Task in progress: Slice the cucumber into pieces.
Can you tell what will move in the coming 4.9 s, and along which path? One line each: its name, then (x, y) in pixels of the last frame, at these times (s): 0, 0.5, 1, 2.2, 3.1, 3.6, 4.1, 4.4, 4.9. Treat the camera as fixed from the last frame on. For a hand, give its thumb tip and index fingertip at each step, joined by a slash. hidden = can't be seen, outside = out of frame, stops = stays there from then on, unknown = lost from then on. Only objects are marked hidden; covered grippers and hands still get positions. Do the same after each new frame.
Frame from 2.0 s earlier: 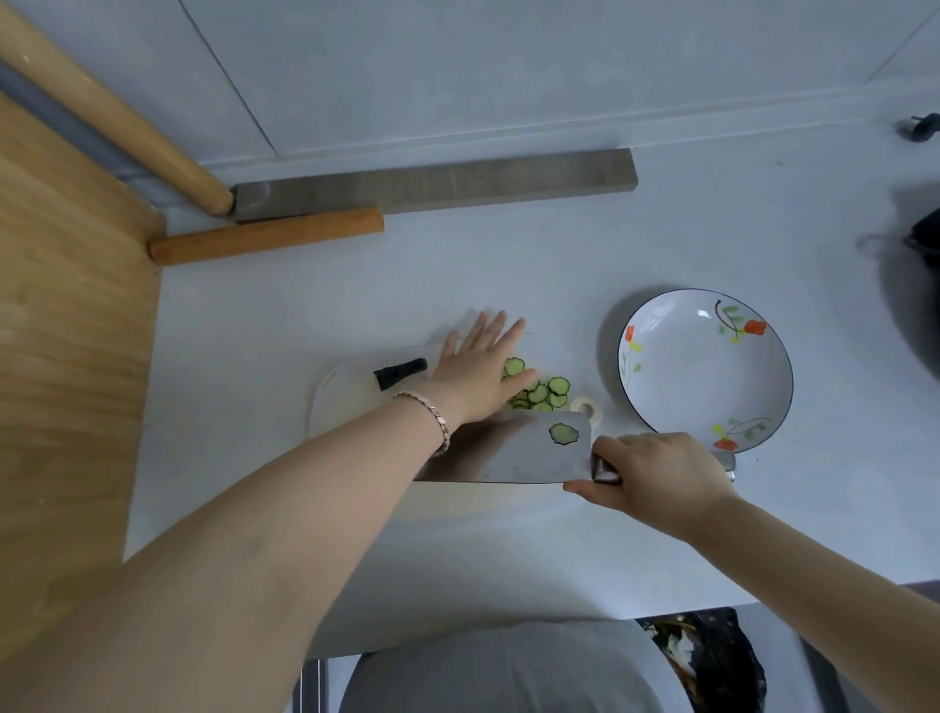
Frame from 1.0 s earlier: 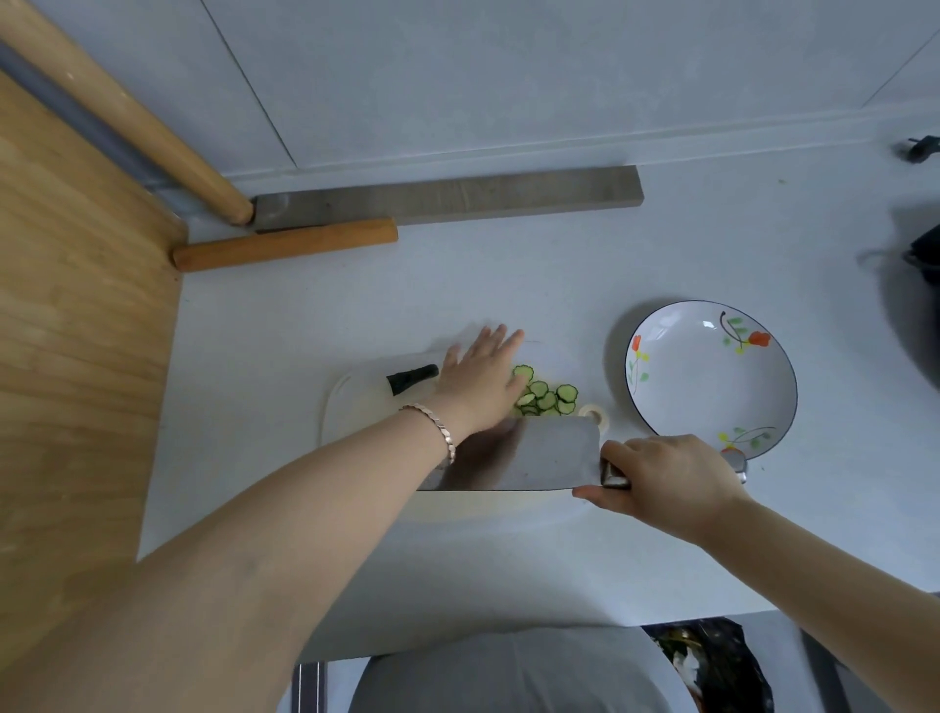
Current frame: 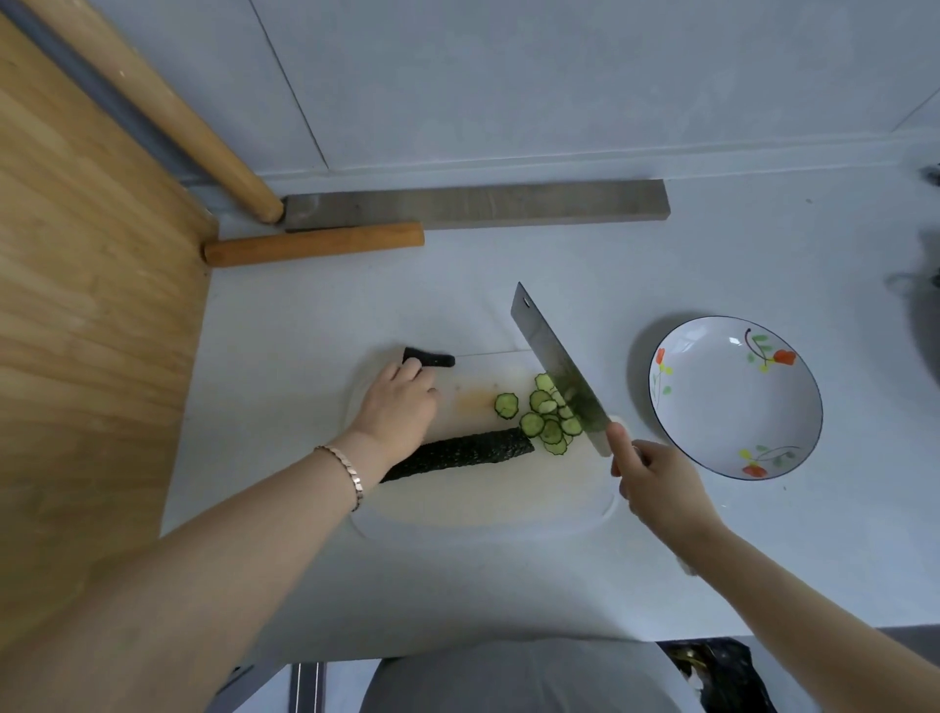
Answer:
steel cleaver: (567, 378) (524, 437) (554, 405) (528, 405) (516, 404) (521, 402) (511, 406) (521, 400) (504, 407)
long dark green cucumber: (458, 451) (431, 464) (453, 459) (451, 457) stops
cucumber stem end: (427, 357) (448, 309) stops
left hand: (399, 439)/(411, 426) (472, 460)/(477, 424) (496, 454)/(502, 425) (504, 451)/(502, 430) (502, 452)/(501, 433) stops
right hand: (606, 425)/(623, 479) (569, 456)/(595, 514) (595, 436)/(607, 497) (562, 443)/(583, 497) (549, 449)/(573, 498) (560, 443)/(581, 495) (546, 445)/(566, 494) (561, 441)/(577, 496) (538, 446)/(568, 496)

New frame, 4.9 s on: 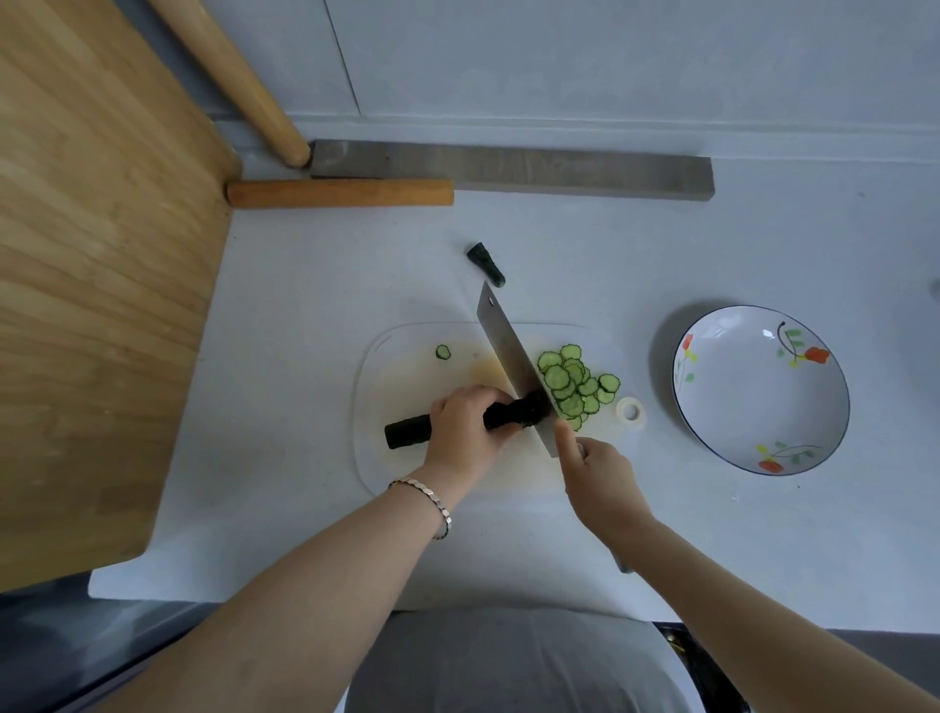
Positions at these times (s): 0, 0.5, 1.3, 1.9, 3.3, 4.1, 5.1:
steel cleaver: (524, 376) (538, 370) (539, 369) (517, 374) (519, 380) (575, 407) (577, 437)
pile of cucumber slices: (574, 385) (574, 385) (574, 385) (574, 385) (574, 385) (574, 385) (592, 375)
left hand: (521, 420)/(518, 408) (509, 424)/(513, 406) (510, 424)/(512, 406) (512, 427)/(514, 410) (506, 425)/(507, 410) (579, 402)/(596, 356) (575, 362)/(583, 317)
right hand: (556, 419)/(581, 471) (574, 415)/(586, 471) (571, 410)/(584, 468) (549, 419)/(574, 470) (554, 426)/(574, 477) (591, 433)/(640, 469) (627, 474)/(684, 482)

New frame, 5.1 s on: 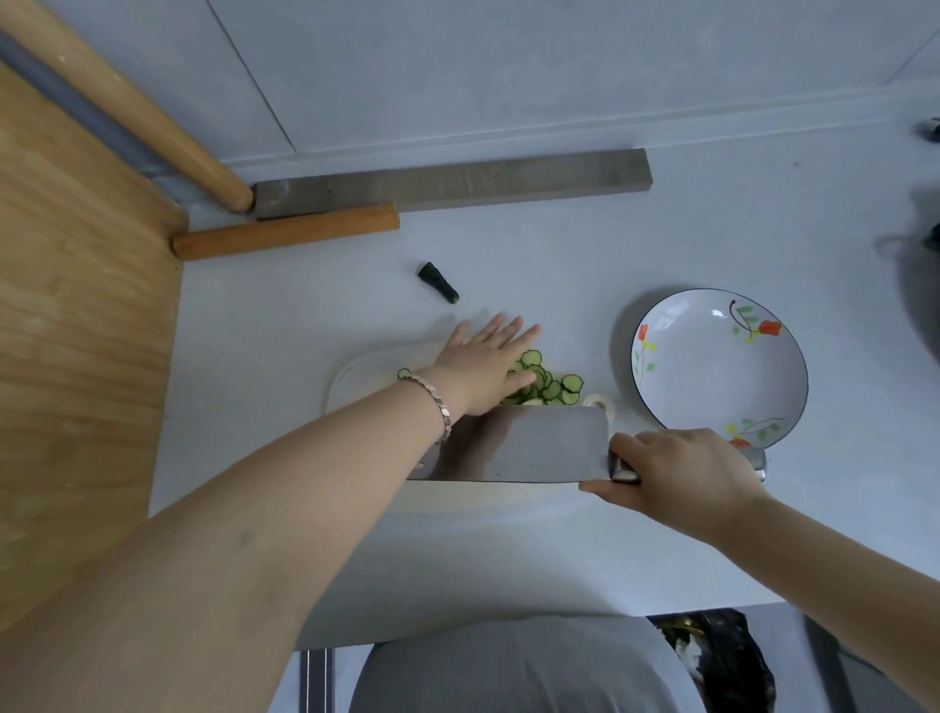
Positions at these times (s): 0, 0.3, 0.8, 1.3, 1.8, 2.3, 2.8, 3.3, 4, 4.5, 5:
steel cleaver: (538, 445) (538, 411) (489, 413) (511, 388) (493, 391) (486, 399) (491, 388) (480, 398) (484, 392) (496, 389) (479, 397)
long dark green cucumber: hidden (422, 445) (395, 457) (425, 445) stops
pile of cucumber slices: (542, 382) (525, 400) stops
left hand: (532, 369)/(536, 323) (415, 313)/(425, 283) (422, 448)/(429, 420) (461, 440)/(468, 415) (468, 438)/(470, 422) stops
right hand: (588, 476)/(646, 475) (597, 451)/(641, 478) (528, 439)/(551, 494) (550, 421)/(565, 481) (530, 422)/(555, 478) (520, 439)/(548, 488) (532, 423)/(553, 481) (514, 436)/(548, 480) (524, 431)/(548, 480) (533, 426)/(552, 479) (517, 434)/(543, 481)

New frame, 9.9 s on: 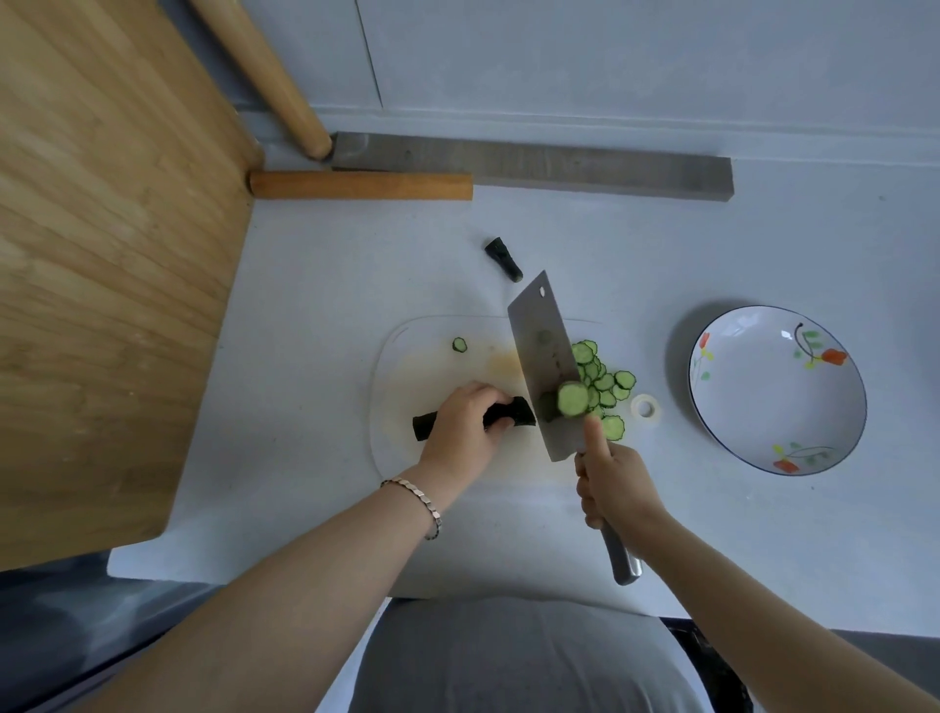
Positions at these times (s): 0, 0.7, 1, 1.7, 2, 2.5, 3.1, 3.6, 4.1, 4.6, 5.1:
steel cleaver: (549, 373) (618, 417) (630, 409) (596, 434) (600, 433) (592, 377) (541, 391) (583, 344) (553, 370) (543, 372) (540, 378)
long dark green cucumber: (473, 419) hidden hidden hidden (497, 413) (497, 413) (454, 423) (498, 407) (488, 415) stops
pile of cucumber slices: (598, 387) (602, 383) (614, 387) (625, 368) (596, 378) stops
left hand: (510, 416)/(509, 403) (608, 427)/(603, 343) (620, 437)/(618, 352) (613, 389)/(603, 332) (594, 343)/(578, 293) (440, 303)/(452, 283) (473, 423)/(480, 388) (527, 410)/(528, 393) (515, 414)/(516, 398) stops
right hand: (582, 412)/(590, 471) (605, 463)/(667, 463) (622, 443)/(677, 455) (641, 465)/(697, 473) (654, 458)/(711, 473) (640, 426)/(687, 468) (575, 424)/(583, 481) (612, 381)/(614, 441) (592, 402)/(610, 464) (580, 410)/(602, 465) (574, 412)/(598, 466)

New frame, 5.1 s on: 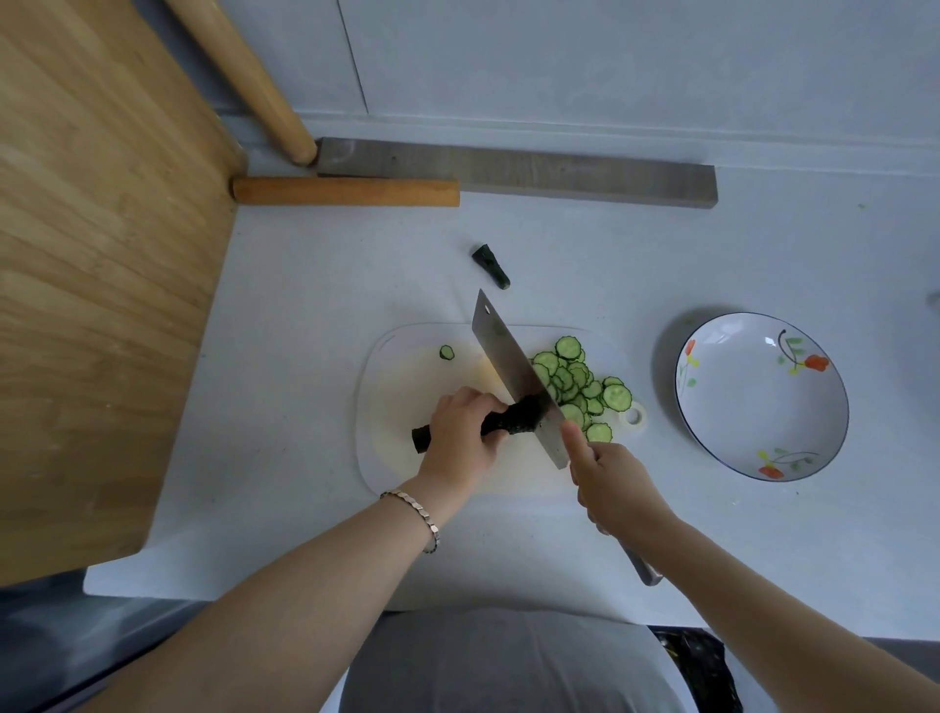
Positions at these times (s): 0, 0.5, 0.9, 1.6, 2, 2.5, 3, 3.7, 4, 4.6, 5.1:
right hand: (560, 421)/(584, 475) (571, 417)/(585, 475) (562, 417)/(584, 471) (566, 415)/(581, 473) (560, 429)/(577, 482) (562, 420)/(578, 475) (551, 421)/(569, 477) (552, 419)/(572, 473) (540, 415)/(558, 467) (550, 422)/(570, 475) (552, 421)/(568, 477)

